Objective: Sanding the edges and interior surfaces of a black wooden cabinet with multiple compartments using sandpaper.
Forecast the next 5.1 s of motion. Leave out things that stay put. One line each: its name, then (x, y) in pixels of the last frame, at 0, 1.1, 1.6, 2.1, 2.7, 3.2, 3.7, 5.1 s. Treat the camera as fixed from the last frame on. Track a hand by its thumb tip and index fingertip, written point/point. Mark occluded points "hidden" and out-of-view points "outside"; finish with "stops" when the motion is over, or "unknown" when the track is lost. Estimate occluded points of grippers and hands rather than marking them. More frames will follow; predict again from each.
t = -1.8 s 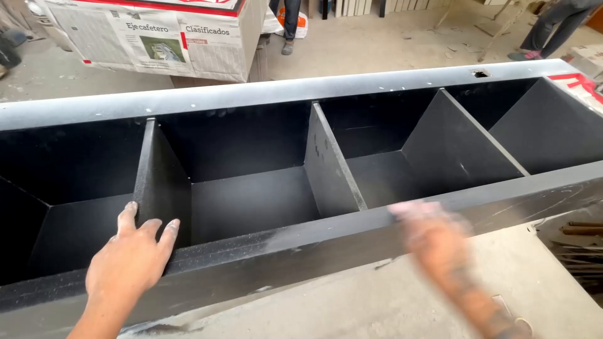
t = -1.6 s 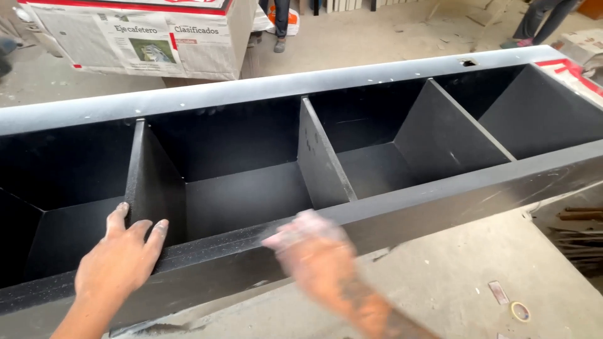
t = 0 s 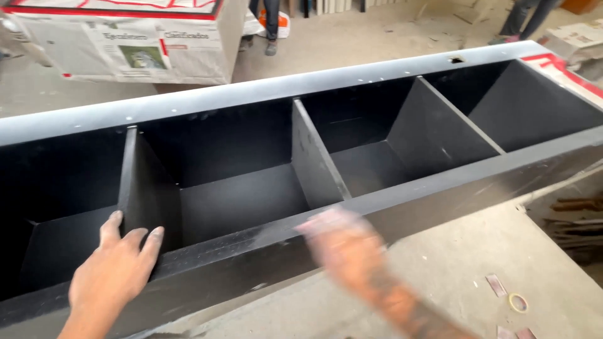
pink sandpaper piece: (330, 224) (435, 195) (443, 192) (370, 203) (311, 226) (270, 241) (237, 252) (277, 229)
left hand: (129, 260)/(154, 229) (147, 284)/(145, 229) (145, 292)/(138, 233) (146, 233)/(144, 230) (149, 229)/(145, 229) (151, 232)/(145, 235) (152, 232)/(145, 235) (151, 235)/(146, 240)
right hand: (321, 242)/(304, 229) (426, 204)/(408, 191) (439, 200)/(416, 188) (354, 215)/(343, 215) (307, 238)/(294, 223) (274, 252)/(255, 241) (241, 260)/(225, 256) (274, 242)/(257, 233)

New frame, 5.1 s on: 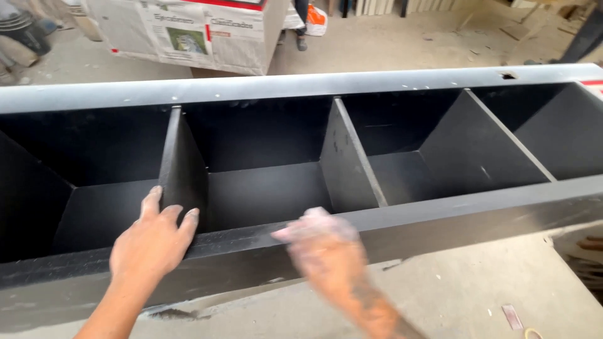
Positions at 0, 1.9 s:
pink sandpaper piece: (311, 229) (444, 298)
left hand: (189, 218)/(182, 222) (483, 216)/(467, 206)
right hand: (307, 242)/(291, 230) (441, 285)/(432, 293)

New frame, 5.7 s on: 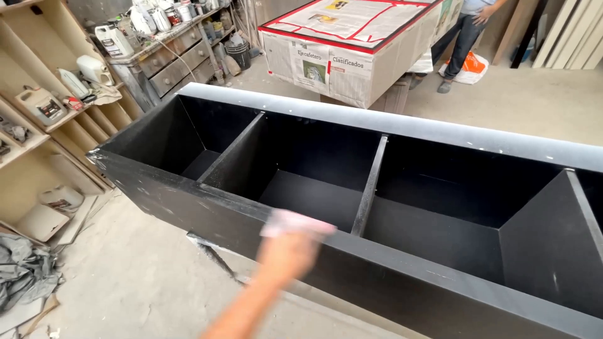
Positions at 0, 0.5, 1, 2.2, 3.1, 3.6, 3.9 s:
pink sandpaper piece: (296, 226) (275, 219) (288, 230) (501, 299) (351, 253) (335, 244) (456, 276)
left hand: (345, 248)/(355, 246) (296, 221)/(304, 216) (308, 235)/(309, 228) outside (376, 263)/(371, 272) (358, 252)/(355, 250) (474, 306)/(487, 304)

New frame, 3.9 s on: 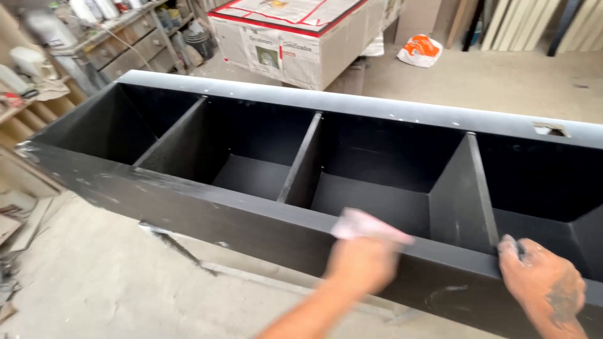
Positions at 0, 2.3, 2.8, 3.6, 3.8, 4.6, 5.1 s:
pink sandpaper piece: (369, 230) (230, 203) (212, 201) (133, 228) (166, 243) (330, 261) (477, 277)
left hand: (381, 253)/(395, 251) (255, 207)/(256, 209) (242, 211)/(251, 202) (130, 213)/(126, 220) (158, 220)/(155, 215) (354, 256)/(351, 244) (350, 260)/(353, 249)

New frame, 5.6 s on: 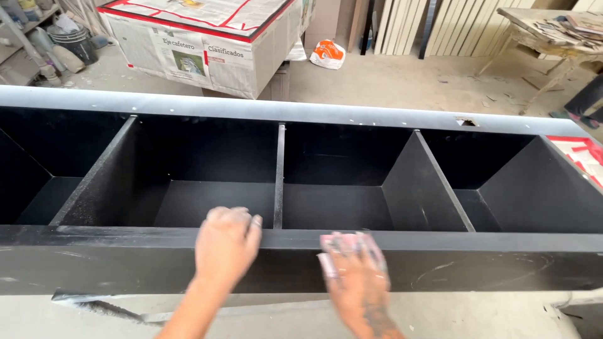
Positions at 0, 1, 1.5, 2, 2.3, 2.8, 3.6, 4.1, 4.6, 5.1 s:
pink sandpaper piece: (349, 251) (308, 248) (277, 249) (391, 250) (522, 247) (555, 246) (505, 246) (524, 249) (506, 245) (519, 245)
left hand: (256, 219)/(247, 230) (241, 214)/(231, 241) (239, 213)/(234, 238) (238, 212)/(234, 237) (234, 211)/(226, 240) (233, 209)/(225, 239) (231, 208)/(214, 219) (234, 211)/(217, 220) (241, 210)/(228, 235) (247, 209)/(234, 240)
right hand: (325, 257)/(324, 239) (288, 252)/(290, 239) (255, 254)/(259, 243) (382, 236)/(390, 250) (492, 250)/(482, 235) (532, 245)/(520, 232) (481, 238)/(473, 230) (500, 240)/(488, 233) (484, 231)/(472, 232) (499, 250)/(498, 235)

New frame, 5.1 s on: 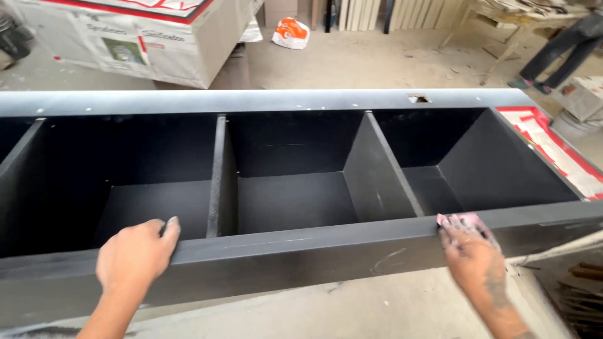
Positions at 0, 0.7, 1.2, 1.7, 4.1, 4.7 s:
pink sandpaper piece: (462, 226) (273, 253) (277, 254) (229, 259) hidden (273, 265)
left hand: (170, 220)/(160, 255) (165, 225)/(154, 258) (168, 225)/(156, 257) (167, 224)/(157, 256) (149, 278)/(149, 261) (65, 302)/(72, 278)
right hand: (443, 233)/(442, 217) (260, 260)/(257, 244) (259, 249)/(268, 257) (222, 252)/(227, 255) unknown

